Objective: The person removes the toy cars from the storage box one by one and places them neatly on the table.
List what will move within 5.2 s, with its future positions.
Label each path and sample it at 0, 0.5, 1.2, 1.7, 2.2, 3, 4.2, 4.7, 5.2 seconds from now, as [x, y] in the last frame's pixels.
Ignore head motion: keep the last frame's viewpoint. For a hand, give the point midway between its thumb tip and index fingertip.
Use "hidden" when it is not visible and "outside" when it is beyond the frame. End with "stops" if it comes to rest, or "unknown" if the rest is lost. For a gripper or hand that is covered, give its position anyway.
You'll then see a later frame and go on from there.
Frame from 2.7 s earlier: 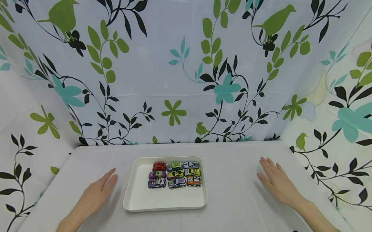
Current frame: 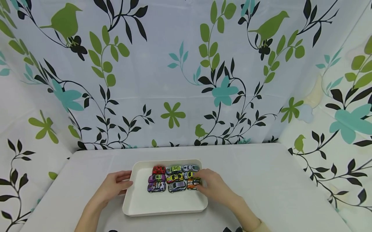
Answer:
orange and white toy car: [194, 184] [194, 184] [194, 185] [194, 184] [197, 176] [211, 165] [217, 166] stops
right hand: [192, 181] [190, 182] [191, 183] [191, 182] [195, 176] [208, 166] [215, 165] stops

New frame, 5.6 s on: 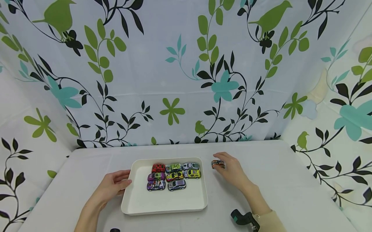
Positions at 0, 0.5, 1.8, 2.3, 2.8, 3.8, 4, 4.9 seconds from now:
yellow and white toy car: [192, 173] [192, 173] [191, 174] [192, 175] [192, 176] [192, 171] [192, 170] [198, 167]
right hand: [210, 161] [202, 163] [186, 172] [186, 174] [186, 175] [185, 172] [186, 171] [192, 168]

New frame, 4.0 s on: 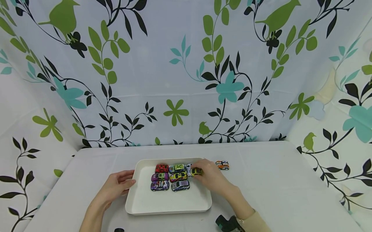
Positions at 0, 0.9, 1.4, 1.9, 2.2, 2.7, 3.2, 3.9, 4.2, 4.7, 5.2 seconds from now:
yellow and white toy car: [195, 171] [201, 169] [208, 166] [217, 168] [221, 170] [222, 171] [224, 172] stops
right hand: [189, 172] [195, 169] [201, 167] [211, 168] [214, 169] [216, 171] stops

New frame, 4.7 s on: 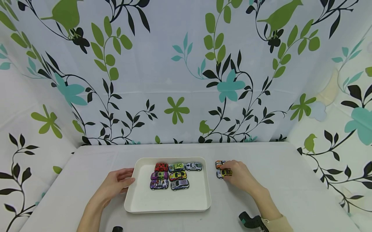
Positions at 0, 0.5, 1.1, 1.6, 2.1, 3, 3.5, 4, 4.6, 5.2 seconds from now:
right hand: [218, 172] [218, 171] [214, 170] [201, 166] [191, 165] [189, 167] [189, 167] [189, 167] [190, 167] [195, 166]

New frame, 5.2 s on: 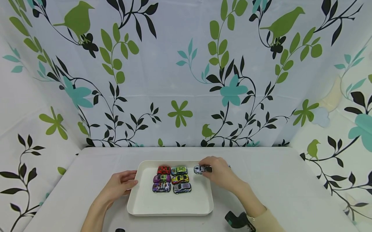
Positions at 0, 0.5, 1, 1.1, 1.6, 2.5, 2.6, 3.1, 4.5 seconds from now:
pale blue and black toy car: [202, 169] [212, 171] [221, 177] [223, 179] [227, 185] stops
right hand: [197, 169] [207, 172] [216, 178] [218, 179] [222, 184] [223, 186] [223, 186] [223, 186] [220, 181]

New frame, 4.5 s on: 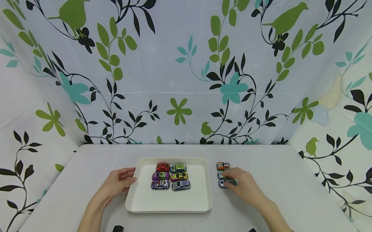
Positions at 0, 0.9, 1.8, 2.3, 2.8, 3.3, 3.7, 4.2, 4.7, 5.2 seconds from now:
silver and purple toy car: [181, 185] [181, 185] [181, 185] [181, 186] [182, 186] [184, 187] [188, 183] [199, 176] [213, 171] [226, 167]
right hand: [219, 179] [190, 180] [182, 183] [181, 184] [182, 186] [184, 187] [188, 183] [200, 176] [213, 171] [227, 168]

